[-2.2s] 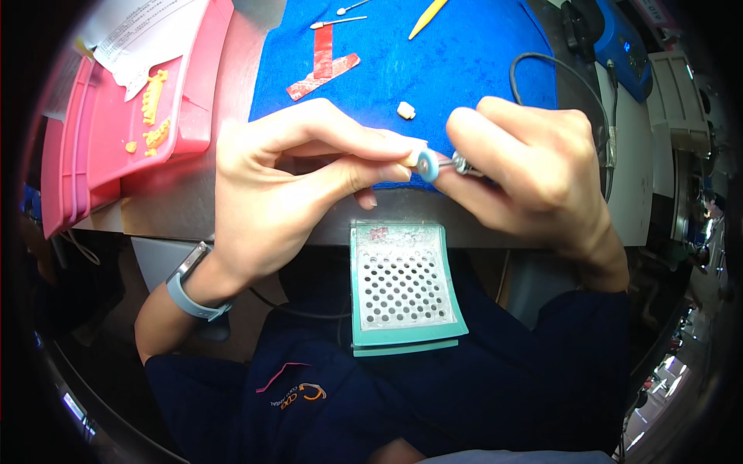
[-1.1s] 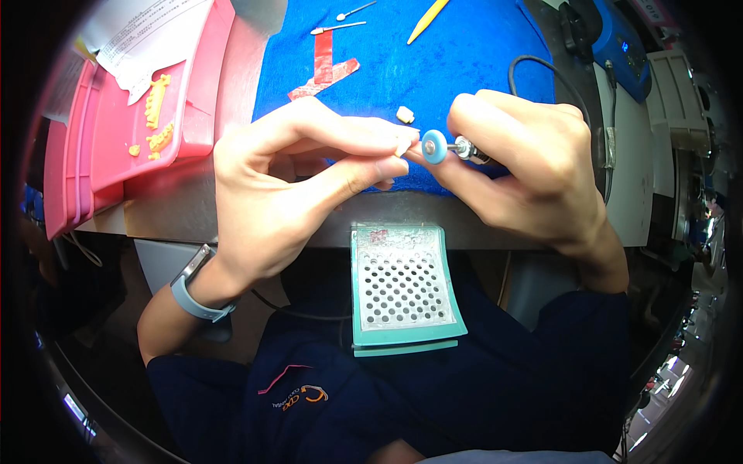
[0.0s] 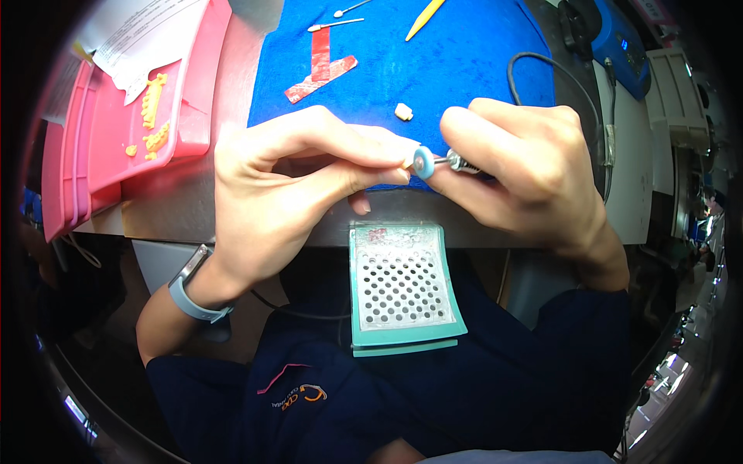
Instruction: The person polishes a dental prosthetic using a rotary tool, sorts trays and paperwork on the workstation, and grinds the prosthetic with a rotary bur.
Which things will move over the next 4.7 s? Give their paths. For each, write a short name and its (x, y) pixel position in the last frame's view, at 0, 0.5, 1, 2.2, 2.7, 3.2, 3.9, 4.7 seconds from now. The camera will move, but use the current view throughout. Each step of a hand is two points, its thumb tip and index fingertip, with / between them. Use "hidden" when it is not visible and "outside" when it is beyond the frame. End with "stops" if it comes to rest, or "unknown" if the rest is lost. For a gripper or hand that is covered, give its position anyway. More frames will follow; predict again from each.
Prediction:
rotary handpiece with blue polishing wheel: (471, 166) (476, 152) (486, 160) (465, 173) (467, 169) (468, 165) (470, 168) (470, 161)
left hand: (375, 163)/(373, 161) (378, 164)/(374, 157) (382, 163)/(379, 142) (375, 158)/(367, 162) unknown
right hand: (438, 165)/(464, 152) (437, 156)/(467, 144) (426, 156)/(467, 150) (434, 164)/(462, 154) stops

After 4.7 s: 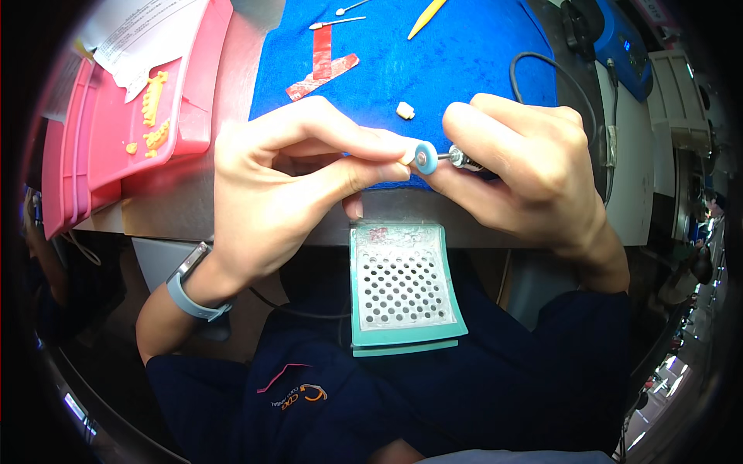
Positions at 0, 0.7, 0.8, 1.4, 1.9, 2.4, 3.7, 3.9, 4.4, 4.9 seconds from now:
rotary handpiece with blue polishing wheel: (471, 161) (491, 154) (487, 156) (467, 165) (467, 165) (490, 153) (467, 171) (469, 162) stops
left hand: (380, 160)/(375, 157) (384, 161)/(386, 133) (383, 161)/(381, 136) (381, 162)/(378, 152) (382, 163)/(375, 155) (382, 166)/(385, 135) (381, 160)/(375, 157) stops
right hand: (437, 161)/(467, 148) (430, 145)/(468, 144) (429, 147)/(467, 146) (434, 162)/(461, 148) (438, 165)/(459, 150) (429, 149)/(466, 144) (437, 167)/(461, 150) (438, 162)/(462, 147) stops

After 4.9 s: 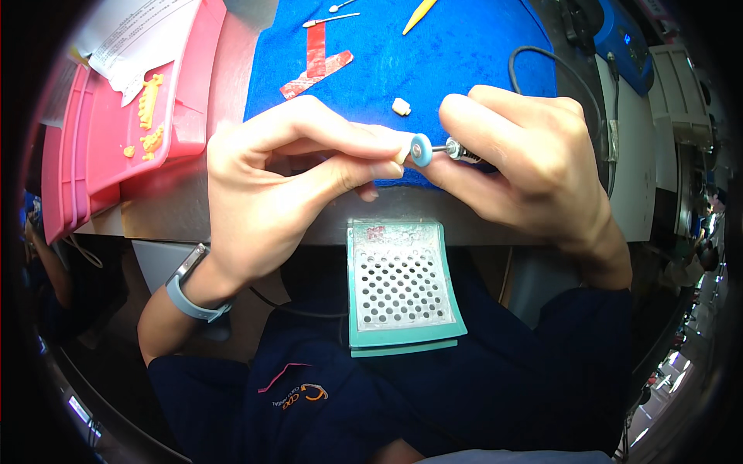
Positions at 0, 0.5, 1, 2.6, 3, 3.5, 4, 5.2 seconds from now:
rotary handpiece with blue polishing wheel: (467, 153) (467, 155) (471, 69) (505, 75) stops
small ivory dental crown: (403, 153) (402, 152) (318, 47) (391, 131) (405, 135) (403, 136) (395, 133) (396, 126)
small yellowish tooth die: (401, 107) (401, 107) (401, 107) (402, 136) (412, 145) (409, 142) (401, 138) (401, 133)
left hand: (373, 160)/(368, 153) (375, 159)/(366, 152) (309, 69)/(316, 31) (367, 152)/(366, 118) (375, 165)/(384, 127) (371, 159)/(385, 121) (366, 159)/(386, 110) (365, 152)/(384, 113)
right hand: (438, 159)/(463, 143) (436, 156)/(462, 144) (438, 72)/(449, 49) (417, 151)/(412, 122) (414, 168)/(410, 133) (406, 166)/(402, 136) (402, 145)/(381, 156) (403, 143)/(397, 148)

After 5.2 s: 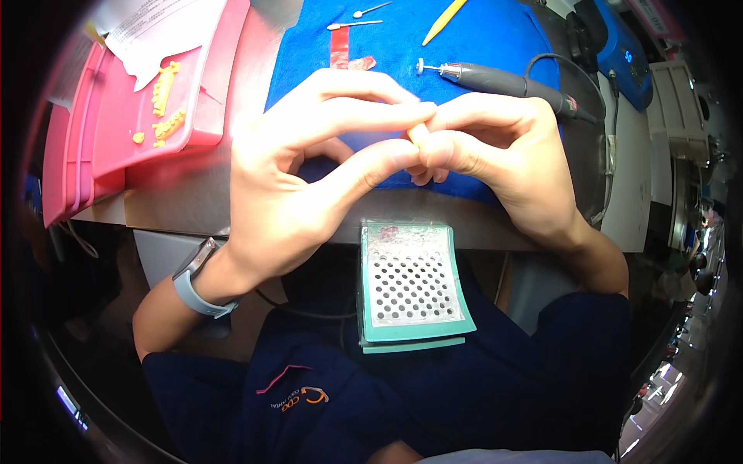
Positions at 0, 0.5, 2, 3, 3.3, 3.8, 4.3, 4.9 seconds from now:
small ivory dental crown: (416, 131) (414, 121) (408, 118) hidden hidden hidden hidden hidden
pink tray with clipboard and dental models: (164, 95) (164, 95) (164, 95) (154, 102) (177, 84) outside hidden hidden
left hand: (384, 154)/(405, 118) (396, 148)/(417, 104) (386, 137)/(399, 107) (158, 72)/(140, 78) (128, 94)/(127, 83) (88, 206)/(67, 194) (92, 223)/(66, 227) (95, 219)/(67, 226)
right hand: (423, 147)/(416, 152) (425, 137)/(406, 156) (426, 130)/(391, 154) (212, 140)/(184, 103) (241, 90)/(233, 64) outside unknown

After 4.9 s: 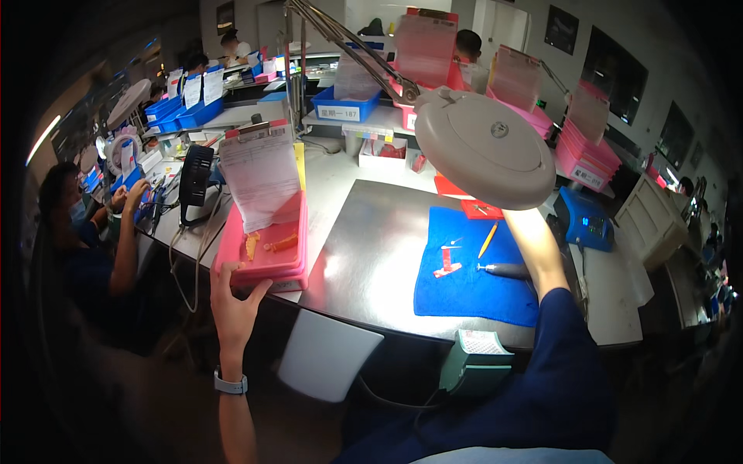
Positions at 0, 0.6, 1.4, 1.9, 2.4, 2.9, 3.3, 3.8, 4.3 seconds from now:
pink tray with clipboard and dental models: (266, 241) (290, 243) (288, 231) (270, 201) (379, 276) (384, 262) (392, 274) (397, 262) (386, 262)
small yellow tooth die with crown: hidden hidden hidden hidden (345, 304) (353, 293) (359, 283) stops
left hand: (263, 283)/(239, 266) (284, 278)/(261, 261) (254, 249)/(248, 250) (235, 238)/(230, 237) (365, 323)/(343, 309) (358, 309)/(341, 295) (349, 310)/(341, 291) (350, 299)/(348, 283) (360, 310)/(361, 286)
right hand: (446, 132)/(449, 112) (473, 166)/(474, 146) (447, 142)/(447, 129) (441, 199)/(441, 185) (440, 253)/(431, 263) (425, 261)/(429, 258) (372, 244)/(368, 236) (414, 250)/(408, 247) (396, 276)/(393, 273)

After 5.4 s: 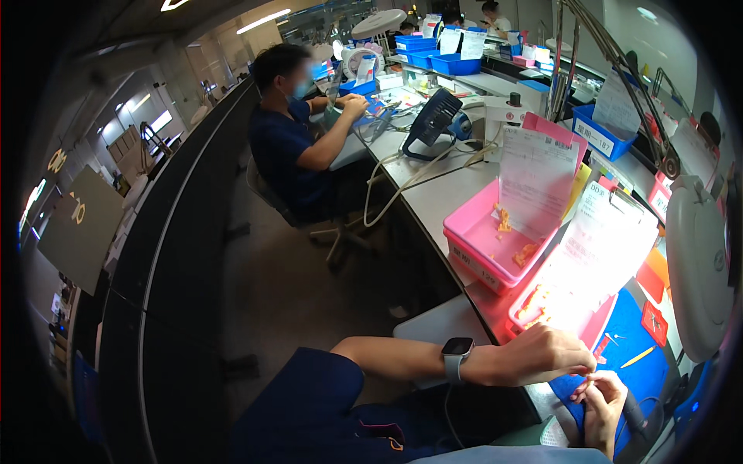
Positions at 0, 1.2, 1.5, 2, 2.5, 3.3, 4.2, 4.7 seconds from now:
small yellow tooth die with crown: (589, 378) (588, 384) (608, 377) (627, 363) stops
blue tray with clipboard and paperwork: (604, 131) (604, 131) (604, 131) (604, 131) (604, 131) (558, 129) (366, 125) (380, 132)
left hand: (577, 375)/(583, 366) (568, 393)/(581, 385) (478, 166)/(474, 155) (525, 214)/(526, 198) (558, 121)/(566, 92) (520, 128)/(510, 120) (353, 138)/(339, 133) (371, 143)/(360, 139)
right hand: (588, 388)/(590, 378) (580, 390)/(576, 380) (604, 378)/(604, 369) (621, 368)/(620, 358) stops

